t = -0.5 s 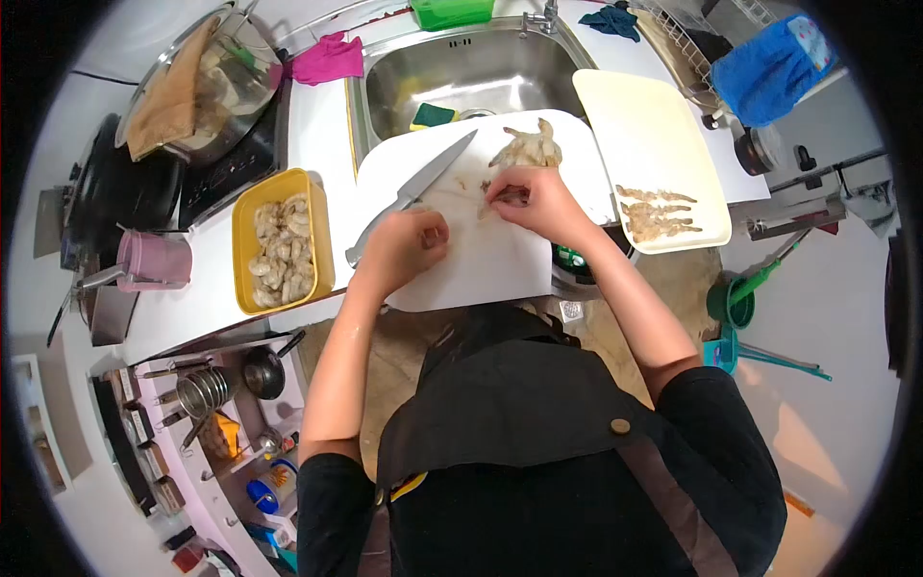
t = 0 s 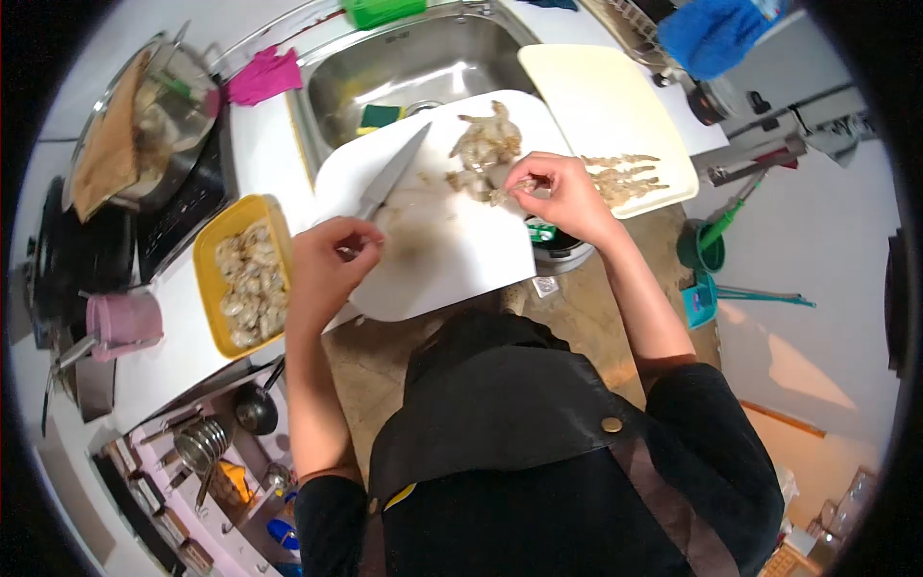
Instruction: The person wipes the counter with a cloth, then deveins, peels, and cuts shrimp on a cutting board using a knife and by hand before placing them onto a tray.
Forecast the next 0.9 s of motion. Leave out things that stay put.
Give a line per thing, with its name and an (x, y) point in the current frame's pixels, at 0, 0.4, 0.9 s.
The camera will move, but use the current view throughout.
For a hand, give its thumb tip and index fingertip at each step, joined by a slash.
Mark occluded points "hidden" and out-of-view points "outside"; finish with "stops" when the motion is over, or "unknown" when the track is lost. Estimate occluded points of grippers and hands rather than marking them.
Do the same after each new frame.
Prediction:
peeled raw shrimp: (524, 186) (634, 128) (633, 142)
left hand: (372, 246)/(376, 238) (549, 146)/(550, 138) (618, 146)/(615, 136)
right hand: (521, 193)/(513, 188) (629, 133)/(622, 129) (640, 146)/(636, 141)

